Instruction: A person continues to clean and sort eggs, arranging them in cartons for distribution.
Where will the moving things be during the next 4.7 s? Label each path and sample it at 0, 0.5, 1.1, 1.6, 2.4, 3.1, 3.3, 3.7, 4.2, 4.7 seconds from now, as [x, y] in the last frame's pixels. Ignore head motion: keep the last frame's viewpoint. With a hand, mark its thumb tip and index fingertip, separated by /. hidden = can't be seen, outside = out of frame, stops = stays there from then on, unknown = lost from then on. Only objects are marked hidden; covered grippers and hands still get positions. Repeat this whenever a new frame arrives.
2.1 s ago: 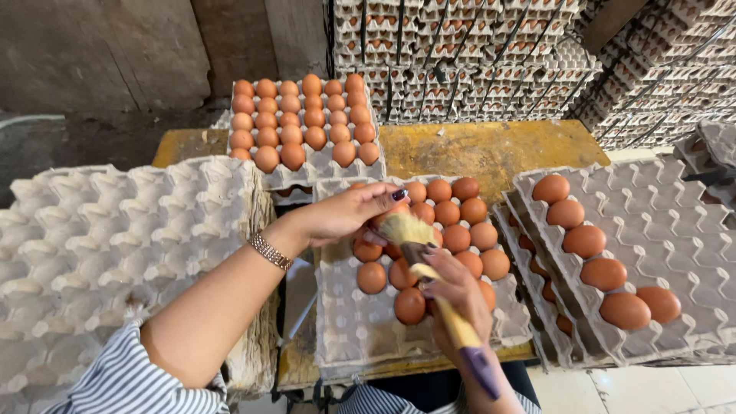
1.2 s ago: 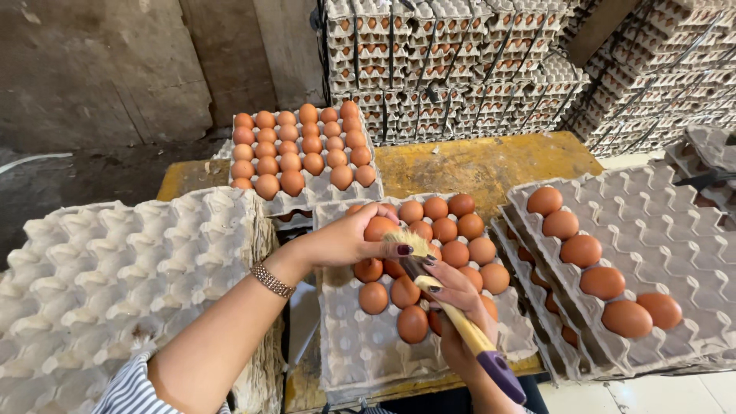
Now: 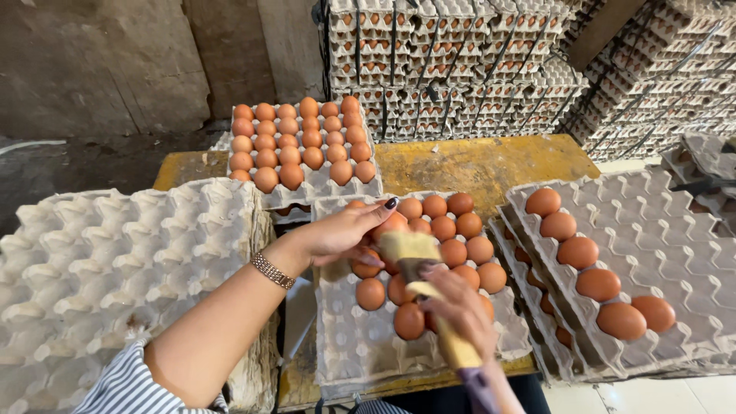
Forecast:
paintbrush with purple-tipped wooden handle: [440, 313] [445, 302] [446, 303] [436, 307] [420, 262] [429, 263] stops
brown egg: [390, 227] [382, 230] [377, 231] [372, 234] [379, 216] [486, 258] [616, 280] [700, 309] [692, 308] [682, 306]
left hand: [392, 206]/[400, 204] [391, 210]/[401, 220] [384, 209]/[390, 222] [383, 206]/[386, 226] [387, 206]/[383, 197] [404, 269]/[401, 244] [380, 270]/[383, 254] [348, 294]/[369, 272] [361, 306]/[368, 274] [367, 306]/[373, 273]
right hand: [435, 323]/[419, 305] [433, 304]/[422, 297] [439, 307]/[431, 295] [429, 315]/[417, 295] [425, 281]/[414, 251] [484, 267]/[510, 238] [612, 289]/[650, 270] [697, 311]/[729, 301] [662, 307]/[671, 277] [421, 287]/[413, 255]

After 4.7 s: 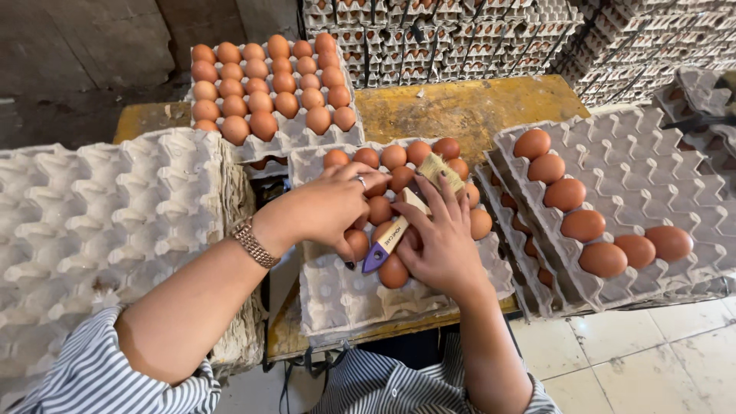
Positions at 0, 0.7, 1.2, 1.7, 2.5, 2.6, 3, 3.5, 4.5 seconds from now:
paintbrush with purple-tipped wooden handle: [411, 210] [433, 268] [436, 283] [399, 291] [400, 281] [407, 277] [436, 254] [414, 255] [431, 220]
brown egg: [354, 244] [357, 212] [367, 189] [381, 199] [376, 193] [379, 190] [368, 199] [364, 192] [398, 210]
left hand: [350, 261]/[356, 227] [351, 235]/[367, 202] [366, 204]/[394, 167] [382, 196]/[382, 210] [374, 179]/[389, 180] [373, 177]/[388, 180] [372, 213]/[382, 187] [369, 213]/[385, 178] [392, 232]/[405, 190]
right hand: [406, 240]/[397, 207] [407, 264]/[427, 257] [412, 290]/[444, 279] [367, 295]/[400, 288] [369, 284]/[398, 284] [379, 277]/[407, 277] [415, 239]/[428, 247] [388, 243]/[404, 248] [425, 223]/[429, 179]

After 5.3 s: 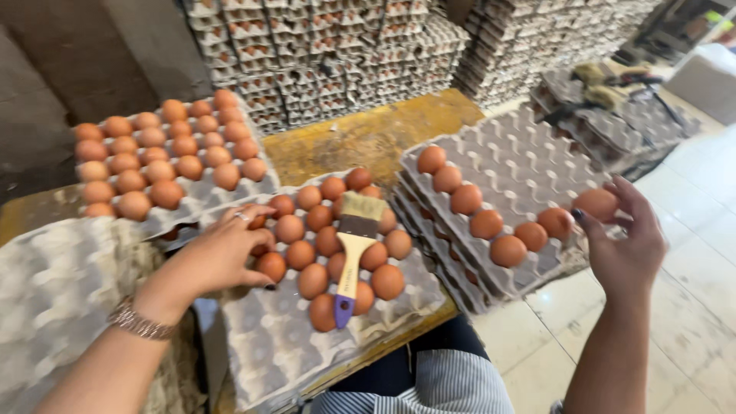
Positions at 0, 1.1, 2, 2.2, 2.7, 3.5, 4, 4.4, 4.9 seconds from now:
paintbrush with purple-tipped wooden handle: [354, 253] [355, 249] [333, 287] [358, 255] [370, 252] [347, 271] [342, 281] [360, 262] [351, 267]
brown egg: [596, 206] [564, 214] stops
brown egg: [270, 267] [257, 213] [262, 212] [257, 215] [254, 231] [250, 230] [254, 223] [255, 213] [257, 207]
left hand: [270, 284]/[262, 260] [263, 238]/[242, 173] [270, 237]/[268, 166] [256, 237]/[265, 163] [258, 251]/[235, 145] [261, 250]/[245, 147] [248, 240]/[263, 158] [244, 248]/[260, 153] [244, 188]/[271, 200]
right hand: [584, 214]/[613, 179] [362, 273]/[331, 239] [300, 284]/[306, 281] [334, 252]/[347, 244] [342, 240]/[360, 250] [322, 272]/[338, 270] [318, 280]/[329, 279] [341, 259]/[349, 259] [322, 263]/[335, 263]

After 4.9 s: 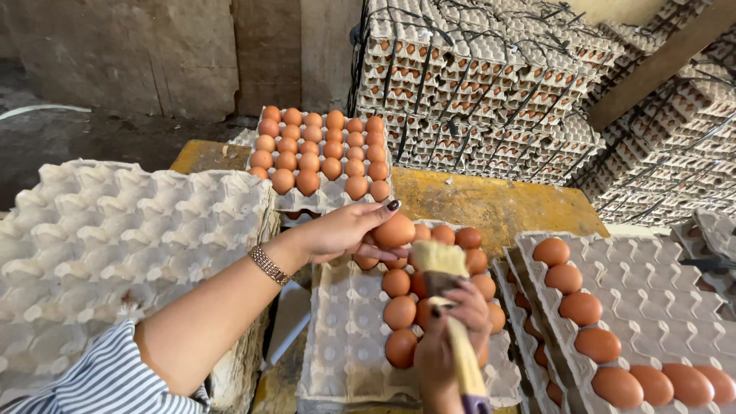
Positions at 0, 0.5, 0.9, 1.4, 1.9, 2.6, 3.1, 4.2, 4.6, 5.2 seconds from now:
paintbrush with purple-tipped wooden handle: [454, 322] [457, 321] [456, 318] [457, 323] [435, 334] [433, 327] [448, 321] [443, 296] [444, 286] [445, 289]
brown egg: [393, 230] [394, 244] [393, 236] [388, 244] [393, 235] [383, 238] [377, 242] [390, 234] [399, 229] [502, 285]
left hand: [393, 211]/[404, 229] [395, 221]/[407, 232] [385, 240]/[408, 216] [374, 253]/[411, 202] [396, 230]/[399, 182] [387, 215]/[397, 231] [380, 214]/[387, 227] [402, 257]/[404, 212] [397, 251]/[411, 212] [397, 290]/[412, 255]
right hand: [437, 306]/[451, 312] [438, 300]/[447, 303] [442, 301]/[445, 298] [443, 304]/[447, 303] [419, 321]/[423, 325] [412, 308]/[415, 308] [429, 301]/[436, 307] [432, 289]/[432, 276] [454, 312]/[441, 269] [509, 285]/[519, 288]

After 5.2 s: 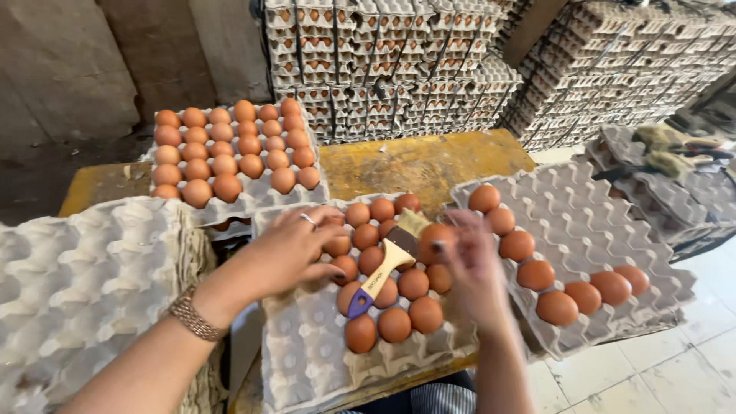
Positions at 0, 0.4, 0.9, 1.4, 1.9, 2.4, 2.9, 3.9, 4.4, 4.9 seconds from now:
paintbrush with purple-tipped wooden handle: [389, 262] [389, 262] [389, 262] [386, 214] [380, 217] [373, 231] [437, 254] [426, 237] [418, 240] [425, 232]
brown egg: [437, 243] [537, 171] [519, 182] [501, 192] stops
brown egg: [337, 244] [305, 246] [310, 238] [303, 205] [290, 203] [295, 199] [308, 205] [318, 205] [324, 212] [323, 216]
left hand: [341, 273]/[348, 235] [310, 269]/[307, 236] [309, 253]/[309, 224] [310, 219]/[306, 175] [313, 223]/[312, 200] [302, 211]/[312, 191] [316, 224]/[315, 182] [322, 227]/[318, 179] [316, 201]/[328, 206] [329, 224]/[333, 193]
right hand: [444, 240]/[454, 241] [524, 176]/[540, 155] [492, 205]/[485, 175] [391, 227]/[374, 203] [365, 218]/[354, 206] [360, 228]/[348, 219] [421, 253]/[433, 226] [372, 213]/[411, 217] [359, 227]/[405, 222] [361, 230]/[405, 219]

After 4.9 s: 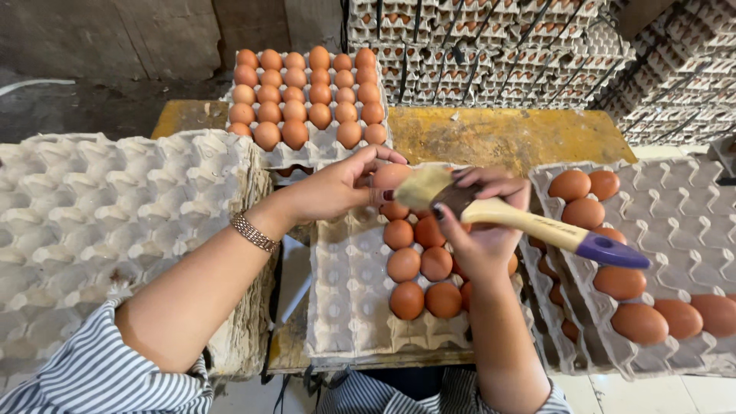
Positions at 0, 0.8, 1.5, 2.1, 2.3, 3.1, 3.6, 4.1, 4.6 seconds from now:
paintbrush with purple-tipped wooden handle: [506, 215] [488, 225] [485, 214] [475, 216] [487, 212] [426, 226] [428, 233] [425, 241] [425, 241]
brown egg: [391, 181] [384, 179] [386, 179] [387, 194] [387, 191] [377, 153] [383, 167] [402, 197] [622, 175]
left hand: [396, 189]/[404, 157] [391, 200]/[403, 161] [391, 203]/[394, 144] [385, 227]/[399, 183] [387, 217]/[399, 178] [380, 176]/[386, 134] [380, 188]/[391, 149] [402, 226]/[422, 168] [361, 191]/[372, 171]
right hand: [430, 201]/[481, 197] [418, 205]/[469, 203] [436, 193]/[470, 191] [409, 209]/[455, 201] [428, 194]/[466, 197] [429, 220]/[411, 201] [442, 220]/[409, 206] [398, 232]/[412, 175] [631, 189]/[668, 167]

